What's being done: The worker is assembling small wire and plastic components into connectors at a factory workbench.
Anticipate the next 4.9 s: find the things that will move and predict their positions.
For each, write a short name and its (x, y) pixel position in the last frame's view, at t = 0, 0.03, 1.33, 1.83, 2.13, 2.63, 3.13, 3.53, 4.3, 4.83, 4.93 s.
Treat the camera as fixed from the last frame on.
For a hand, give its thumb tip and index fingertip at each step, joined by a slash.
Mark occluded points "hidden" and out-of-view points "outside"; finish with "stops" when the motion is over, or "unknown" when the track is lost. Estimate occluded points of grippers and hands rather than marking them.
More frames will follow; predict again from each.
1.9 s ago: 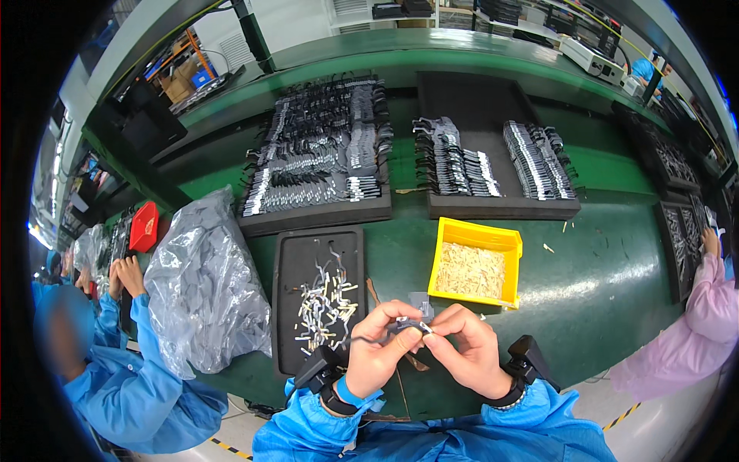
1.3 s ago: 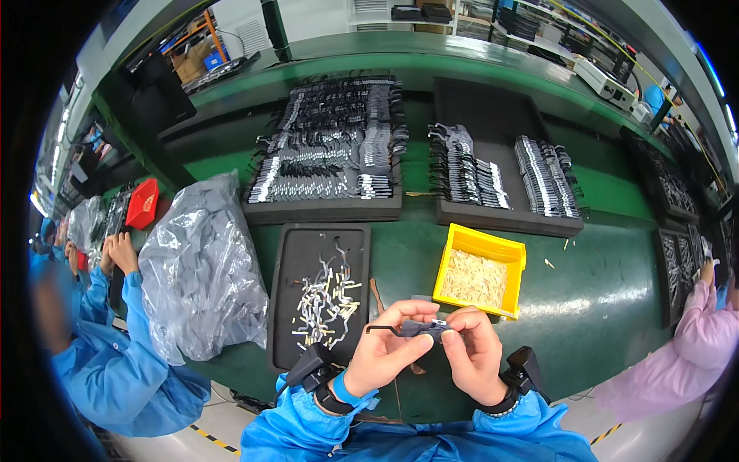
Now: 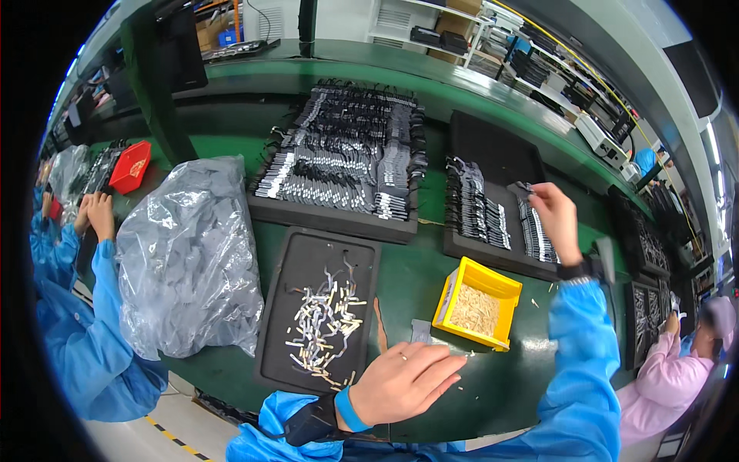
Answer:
thin wavy flex cable: hidden hidden hidden (271, 308) (263, 316) (269, 307) hidden hidden (447, 332) (453, 341) (446, 339)
left hand: (450, 384)/(458, 361) (449, 380)/(458, 360) (329, 345)/(323, 333) (265, 301)/(271, 301) (238, 298)/(248, 297) (257, 306)/(269, 306) (289, 341)/(307, 339) (430, 352)/(452, 348) (444, 321)/(449, 317) (439, 346)/(445, 338) (438, 342)/(440, 334)
right hand: (534, 205)/(536, 196) (527, 200)/(529, 192) (402, 403)/(406, 399) (396, 403)/(401, 399) (394, 403)/(399, 399) (394, 402)/(397, 399) (395, 399)/(398, 367) (447, 371)/(449, 369) (455, 345)/(452, 337) (464, 342)/(469, 335) (482, 334)/(492, 329)

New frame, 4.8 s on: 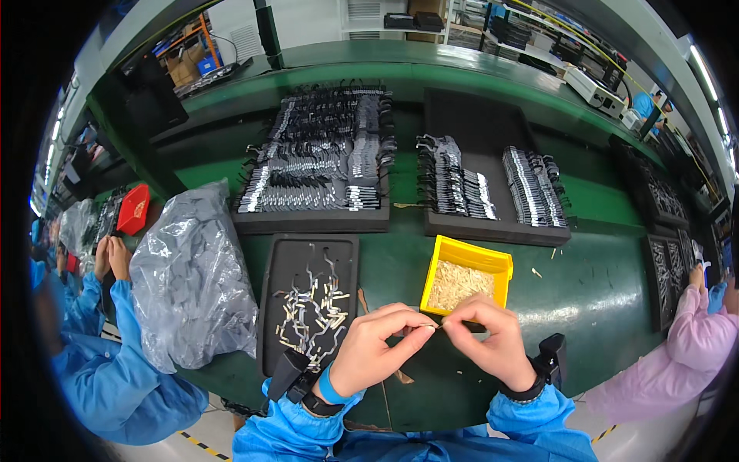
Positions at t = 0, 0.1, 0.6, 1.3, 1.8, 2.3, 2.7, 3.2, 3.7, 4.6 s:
thin wavy flex cable: (438, 326) (430, 324) (436, 326) (438, 298) (430, 319) (424, 295) (424, 316) (429, 305) (431, 296) (422, 304)
left hand: (423, 332)/(428, 323) (421, 327)/(424, 319) (426, 326)/(428, 321) (415, 313)/(422, 296) (420, 324)/(422, 316) (414, 312)/(418, 291) (418, 322)/(414, 295) (410, 318)/(410, 287) (413, 316)/(423, 290) (409, 315)/(415, 298)
right hand: (450, 326)/(454, 318) (467, 316)/(474, 310) (442, 328)/(443, 320) (478, 297)/(481, 289) (440, 321)/(441, 316) (488, 285)/(492, 280) (437, 322)/(439, 315) (471, 301)/(475, 298) (456, 308)/(458, 300) (494, 284)/(494, 282)

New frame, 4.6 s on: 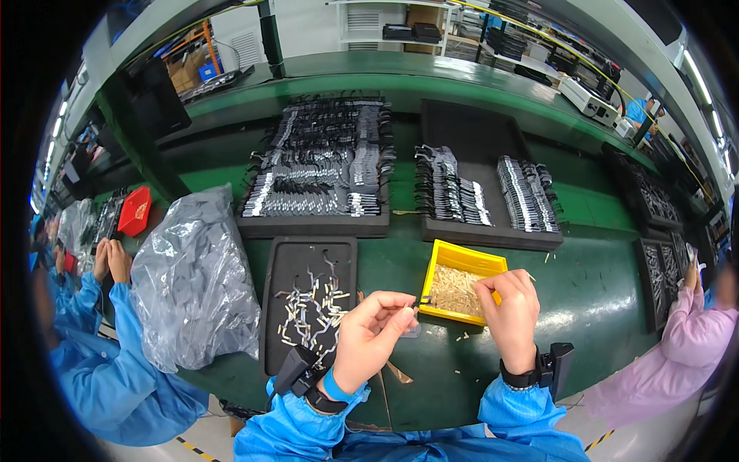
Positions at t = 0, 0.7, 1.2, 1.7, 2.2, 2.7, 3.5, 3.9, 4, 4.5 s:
thin wavy flex cable: (421, 303) (433, 310) (428, 325) (421, 324) (415, 322) (422, 346) (469, 345) (455, 319) (449, 314) (432, 323)
flat gray plastic piece: (412, 330) (412, 330) (412, 330) (412, 330) (412, 330) (412, 330) (403, 334) (429, 324) (425, 314) (414, 339)
left hand: (410, 313)/(415, 297) (416, 320)/(419, 298) (422, 328)/(426, 300) (422, 326)/(432, 299) (420, 323)/(422, 291) (419, 335)/(418, 304) (417, 343)/(413, 319) (413, 321)/(435, 308) (416, 326)/(424, 302) (415, 334)/(420, 324)
right hand: (489, 285)/(490, 283) (488, 283)/(492, 281) (434, 326)/(441, 319) (436, 326)/(444, 325) (474, 309)/(483, 310) (443, 353)/(439, 350) (463, 363)/(467, 363) (453, 335)/(453, 333) (450, 329)/(446, 327) (437, 339)/(432, 335)

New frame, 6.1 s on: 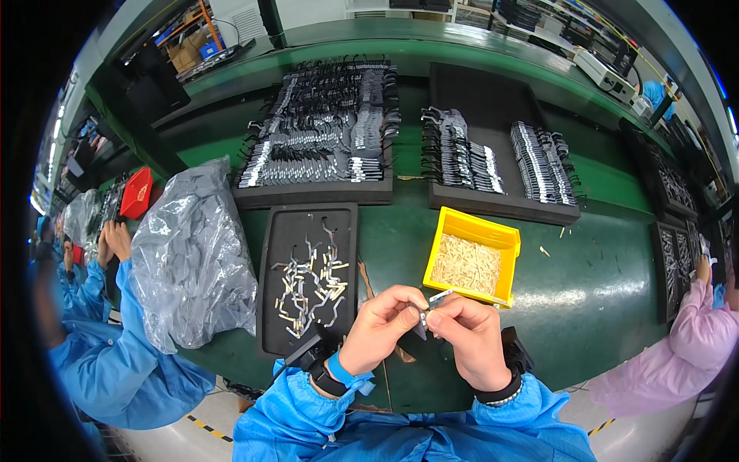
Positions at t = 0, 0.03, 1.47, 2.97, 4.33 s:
thin wavy flex cable: (433, 303) (433, 303) (433, 303) (429, 317) (399, 319)
flat gray plastic piece: (420, 326) (420, 326) (423, 328) (425, 329) (406, 311)
right hand: (431, 320)/(429, 324) (431, 320)/(429, 324) (430, 320)/(430, 325) (428, 324)/(434, 329) (442, 306)/(445, 294)

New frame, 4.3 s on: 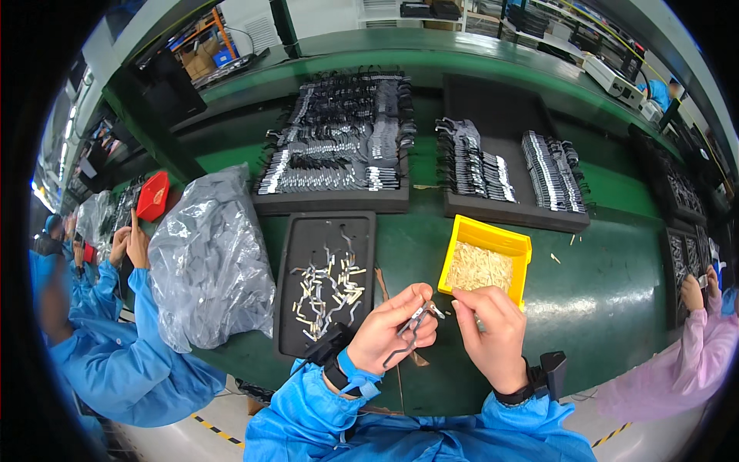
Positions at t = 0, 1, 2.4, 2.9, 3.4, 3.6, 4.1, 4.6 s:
left hand: (418, 294)/(430, 297) (432, 315)/(441, 292) (435, 313)/(440, 296) (432, 313)/(439, 296) (430, 318)/(437, 300) (431, 320)/(439, 302) (430, 327)/(437, 313) (431, 325)/(436, 314)
right hand: (455, 309)/(459, 297) (454, 314)/(457, 309) (446, 316)/(449, 305) (446, 317)/(449, 306) (446, 321)/(449, 312) (445, 323)/(450, 313) (445, 330)/(446, 321) (442, 329)/(445, 318)

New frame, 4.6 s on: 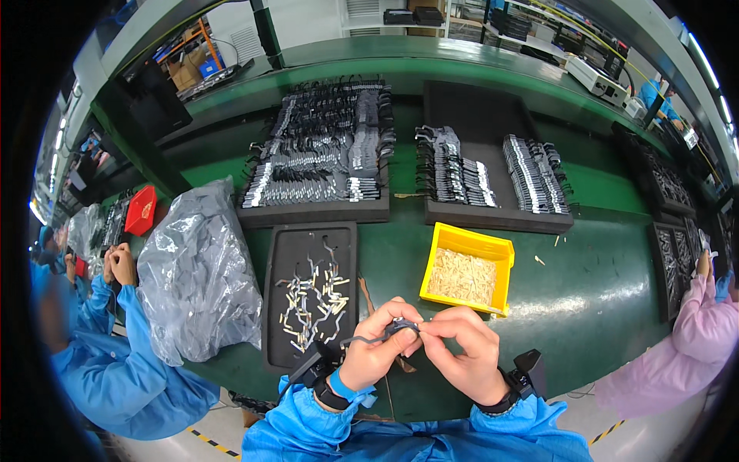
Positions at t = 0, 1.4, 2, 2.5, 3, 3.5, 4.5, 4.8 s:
thin wavy flex cable: (388, 330) (389, 331) (387, 326) (396, 324) (413, 319) (429, 324) hidden hidden
flat gray plastic piece: (401, 328) (399, 331) (398, 325) (408, 326) (409, 322) (423, 329) hidden hidden
left hand: (414, 334)/(419, 323) (410, 335)/(412, 326) (408, 328)/(407, 324) (418, 329)/(410, 300) (423, 329)/(419, 299) (418, 324)/(422, 322) (377, 367)/(367, 367) (138, 331)/(128, 318)
right hand: (426, 337)/(427, 327) (426, 341)/(424, 337) (419, 341)/(416, 333) (431, 331)/(430, 326) (430, 329)/(432, 326) (436, 332)/(440, 320) (491, 157)/(488, 154) (532, 190)/(529, 187)

